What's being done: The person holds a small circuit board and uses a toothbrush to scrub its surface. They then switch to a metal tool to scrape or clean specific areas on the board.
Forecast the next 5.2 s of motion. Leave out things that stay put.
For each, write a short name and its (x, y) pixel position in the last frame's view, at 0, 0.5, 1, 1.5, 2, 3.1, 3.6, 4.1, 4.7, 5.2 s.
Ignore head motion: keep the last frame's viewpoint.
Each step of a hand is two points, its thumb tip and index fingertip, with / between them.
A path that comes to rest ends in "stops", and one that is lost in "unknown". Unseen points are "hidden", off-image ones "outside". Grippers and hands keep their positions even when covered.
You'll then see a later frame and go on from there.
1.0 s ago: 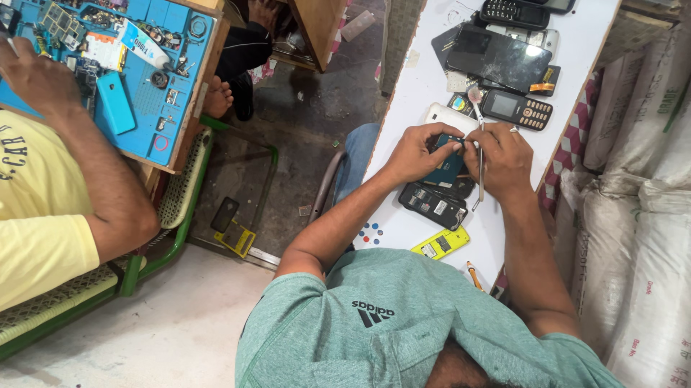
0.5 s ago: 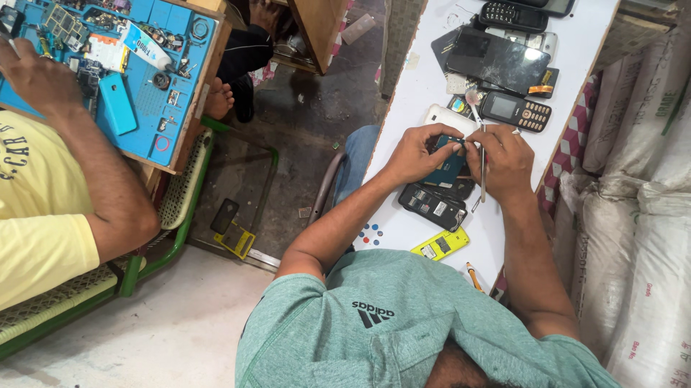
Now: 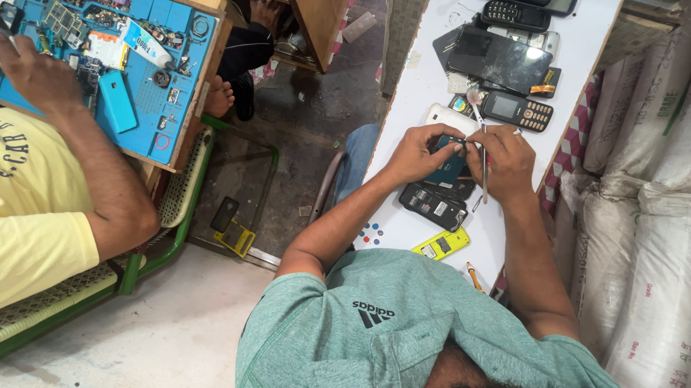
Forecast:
metal tweezers: (485, 169) (483, 168) (481, 168) (490, 168) (502, 175) (507, 177) (508, 177) (508, 176) (500, 169) (501, 172)
left hand: (459, 148)/(463, 137) (454, 146)/(468, 125) (455, 145)/(468, 124) (449, 136)/(448, 130) (452, 142)/(447, 135) (448, 143)/(447, 139) (449, 145)/(446, 140) (449, 144)/(448, 141) (447, 148)/(448, 142) (453, 143)/(458, 131)
right hand: (469, 144)/(472, 138) (466, 144)/(471, 137) (468, 143)/(471, 138) (467, 145)/(479, 135) (473, 154)/(482, 143) (476, 150)/(486, 143) (477, 150)/(486, 142) (478, 149)/(487, 142) (494, 151)/(495, 139) (511, 157)/(504, 136)

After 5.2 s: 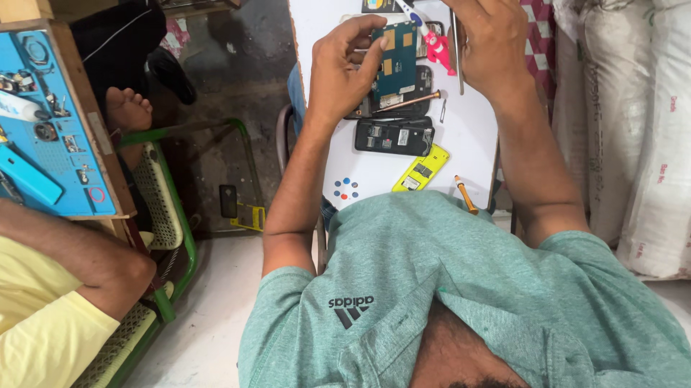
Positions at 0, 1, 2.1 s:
teal circuit board: (394, 60) (409, 40) (389, 80)
metal tweezers: (458, 48) (479, 63) (433, 75)
left hand: (382, 42)/(381, 21) (387, 48)/(380, 23) (377, 45)/(385, 37)
right hand: (466, 21)/outside (446, 24)/(463, 21) (406, 57)/(411, 47)

